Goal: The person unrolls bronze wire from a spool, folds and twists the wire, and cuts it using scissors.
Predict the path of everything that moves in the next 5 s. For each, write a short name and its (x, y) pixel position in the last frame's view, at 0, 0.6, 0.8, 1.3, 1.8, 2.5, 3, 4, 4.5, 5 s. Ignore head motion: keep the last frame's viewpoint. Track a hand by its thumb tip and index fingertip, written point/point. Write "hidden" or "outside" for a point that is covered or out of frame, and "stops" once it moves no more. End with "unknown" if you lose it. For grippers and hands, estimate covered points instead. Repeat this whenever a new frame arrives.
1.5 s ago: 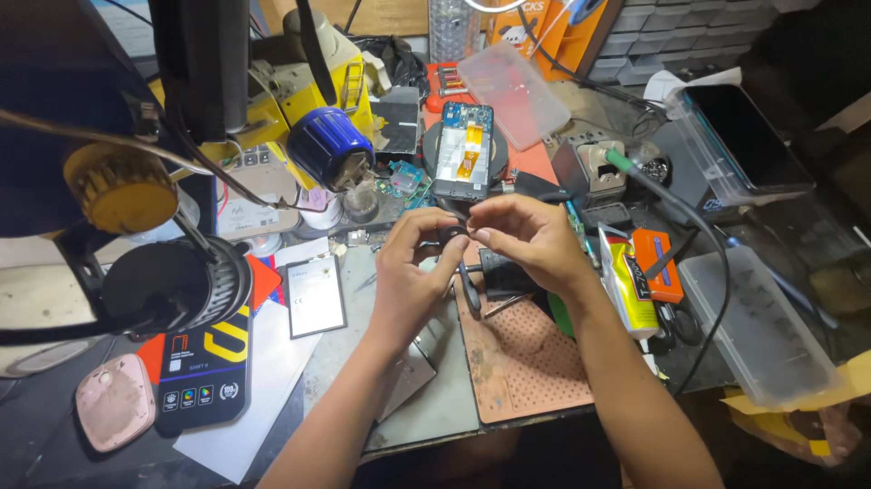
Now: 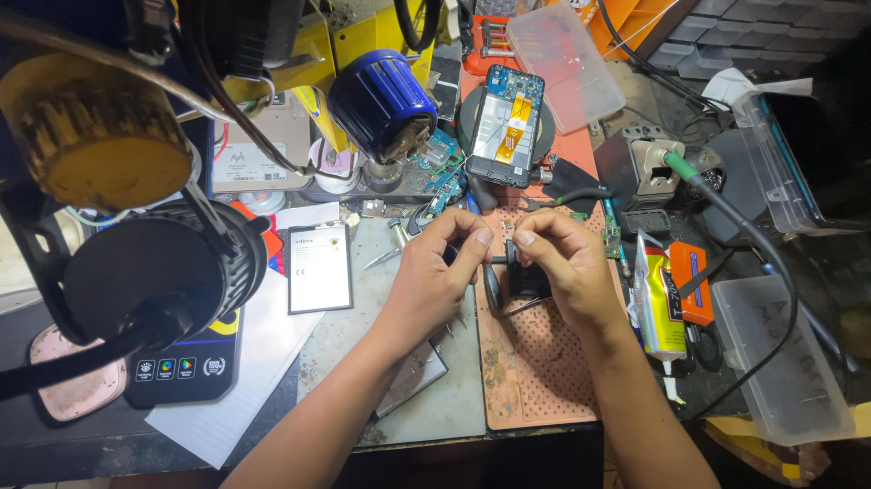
thin bronze wire: (504, 236) (499, 242) (513, 227) (511, 228) (506, 240) (510, 224) (502, 260) (512, 232) stops
small black wire spool: (450, 253) (455, 257) (444, 247) (438, 244) (466, 271) (449, 249) (452, 250) (458, 253) stops
left hand: (484, 229)/(488, 242) (486, 235)/(488, 248) (467, 225)/(471, 242) (465, 226)/(464, 239) (506, 258)/(499, 235) (474, 226)/(482, 223) (491, 252)/(492, 253) (495, 240)/(492, 241) (503, 244)/(502, 247) (496, 244)/(495, 253)
right hand: (523, 234)/(519, 245) (517, 242)/(514, 250) (604, 209)/(595, 213) (539, 226)/(562, 182) (515, 240)/(511, 239) (544, 218)/(540, 219) (502, 265)/(508, 255) (529, 217)/(520, 222) stops

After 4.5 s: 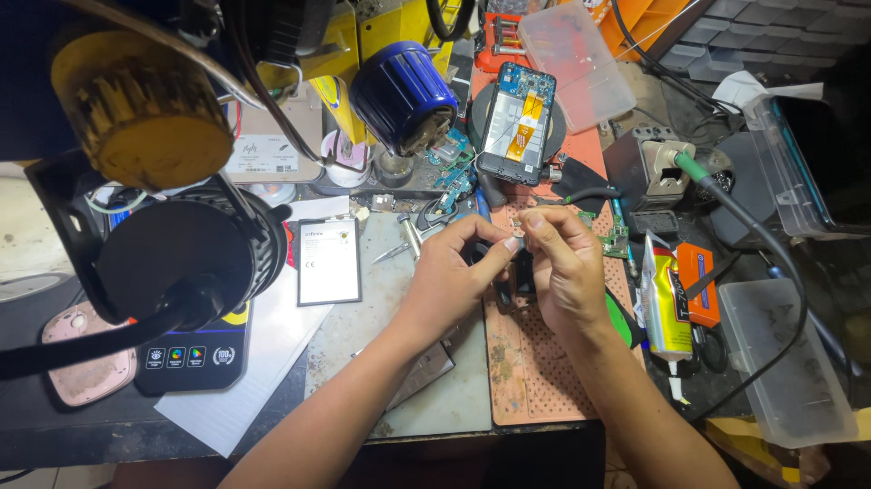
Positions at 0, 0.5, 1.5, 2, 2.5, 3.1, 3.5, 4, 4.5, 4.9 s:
small black wire spool: (472, 251) (470, 253) (463, 245) (461, 247) (462, 247) (460, 250) (461, 250) (466, 252) (459, 246) (446, 239)
left hand: (513, 241)/(511, 245) (506, 241)/(504, 250) (504, 236)/(503, 242) (504, 230)/(505, 234) (515, 237)/(511, 237) (511, 228)/(509, 231) (514, 235)/(508, 234) (508, 245)/(505, 252) (497, 236)/(495, 239) (480, 223)/(481, 231)
right hand: (533, 216)/(525, 217) (540, 215)/(530, 213) (531, 226)/(524, 229) (539, 222)/(532, 227) (534, 222)/(528, 227) (537, 222)/(530, 228) (536, 222)/(529, 229) (529, 226)/(523, 232) (537, 223)/(529, 233) (546, 224)/(538, 233)

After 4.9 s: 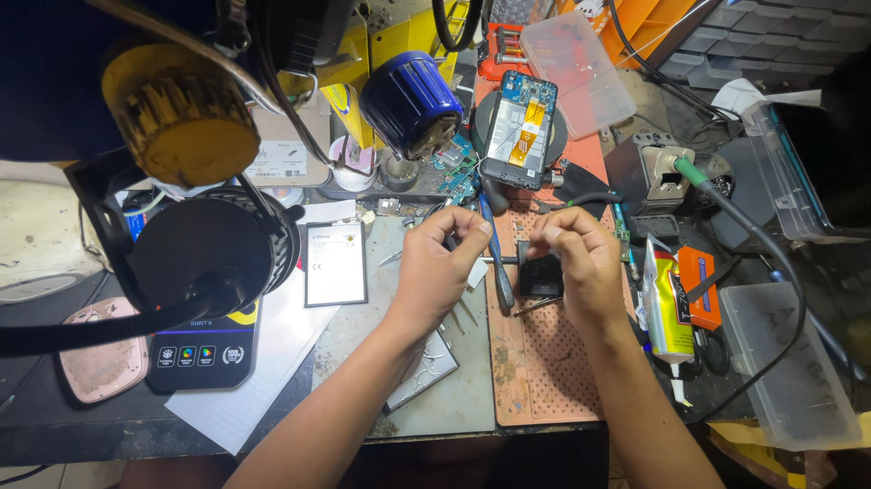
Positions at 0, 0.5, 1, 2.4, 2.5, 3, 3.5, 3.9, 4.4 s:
small black wire spool: (450, 242) (461, 247) (465, 249) hidden hidden hidden hidden (468, 250) (470, 254)
left hand: (484, 225)/(485, 233) (498, 236)/(495, 241) (509, 236)/(508, 242) (503, 243)/(505, 251) (503, 243)/(505, 251) (504, 246)/(507, 254) (506, 241)/(503, 248) (512, 240)/(506, 245) (510, 248)/(508, 252)
right hand: (548, 227)/(540, 236) (522, 245)/(518, 248) (530, 219)/(521, 224) (530, 236)/(511, 219) (529, 235)/(512, 221) (531, 235)/(518, 228) (530, 233)/(518, 229) (528, 230)/(518, 228) (542, 234)/(538, 199)

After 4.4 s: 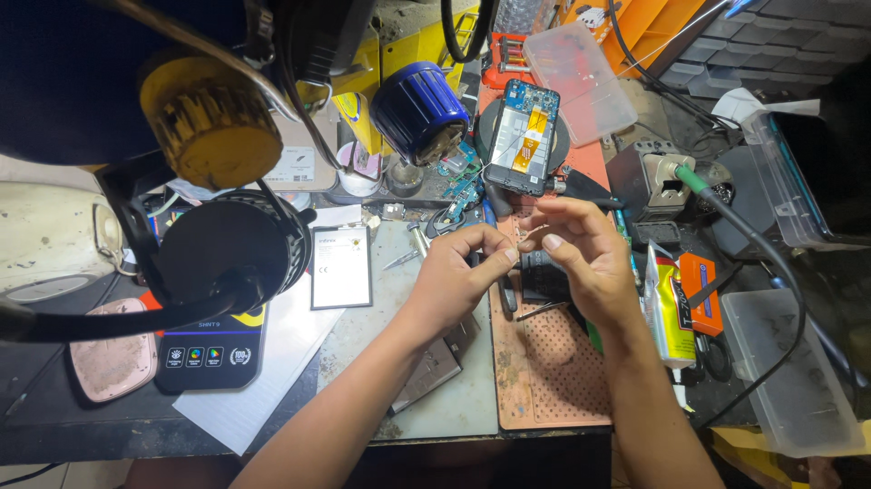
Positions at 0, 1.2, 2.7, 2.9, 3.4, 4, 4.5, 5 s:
thin bronze wire: (528, 235) (524, 258) (533, 258) (530, 255) (530, 253) (524, 256) stops
left hand: (514, 252)/(512, 257) (520, 267)/(516, 271) (528, 265)/(532, 256) (521, 261)/(523, 260) (520, 263)/(519, 263) (515, 257)/(515, 259) stops
right hand: (545, 239)/(541, 205) (533, 248)/(539, 280) (532, 249)/(536, 266) (534, 248)/(537, 265) (537, 241)/(540, 265) (529, 254)/(525, 257) (532, 250)/(534, 265) (539, 264)/(536, 227)

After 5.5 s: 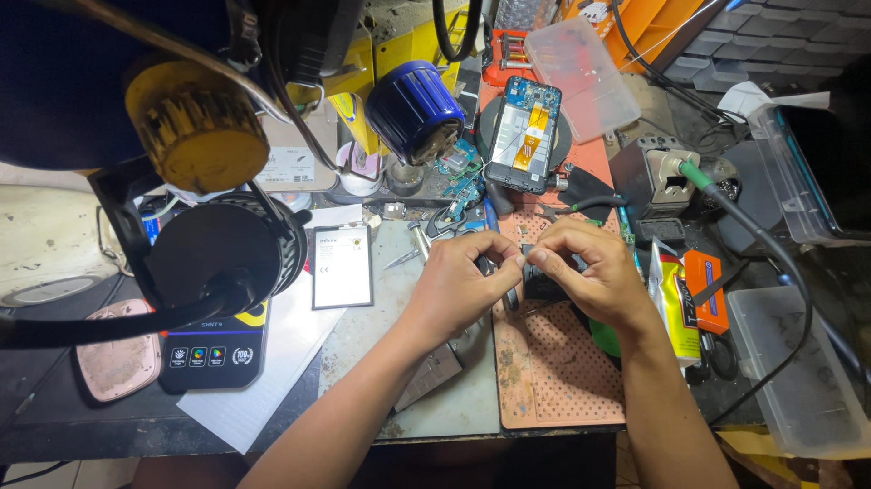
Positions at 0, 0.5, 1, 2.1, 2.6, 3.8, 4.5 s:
right hand: (532, 249)/(534, 265) (532, 257)/(525, 250) (533, 249)/(535, 265) (531, 245)/(533, 262) (541, 255)/(535, 236) (536, 260)/(529, 243) (530, 246)/(532, 266)

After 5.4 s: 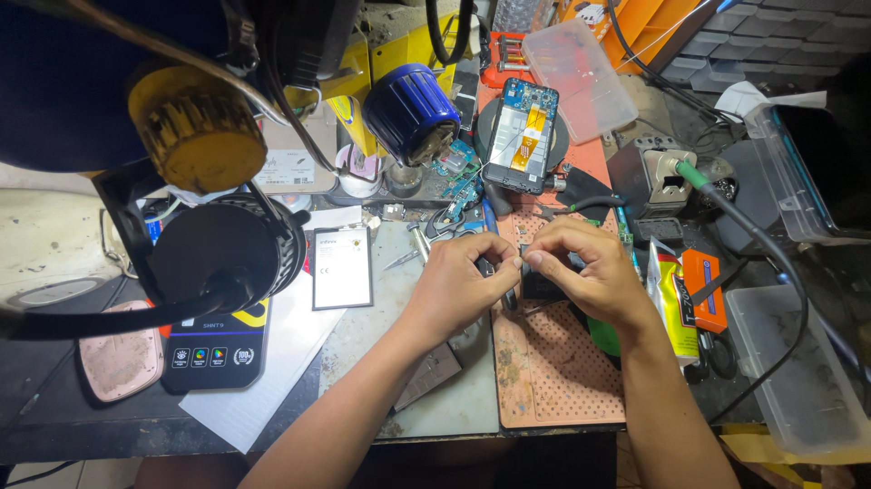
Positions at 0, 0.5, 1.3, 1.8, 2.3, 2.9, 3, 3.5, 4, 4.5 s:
right hand: (531, 253)/(526, 259) (529, 242)/(535, 267) (531, 248)/(528, 261) (536, 236)/(529, 260) (529, 253)/(527, 259) (527, 243)/(532, 263) (528, 243)/(532, 263) (538, 250)/(528, 236) (527, 239)/(533, 261) (531, 236)/(539, 261)

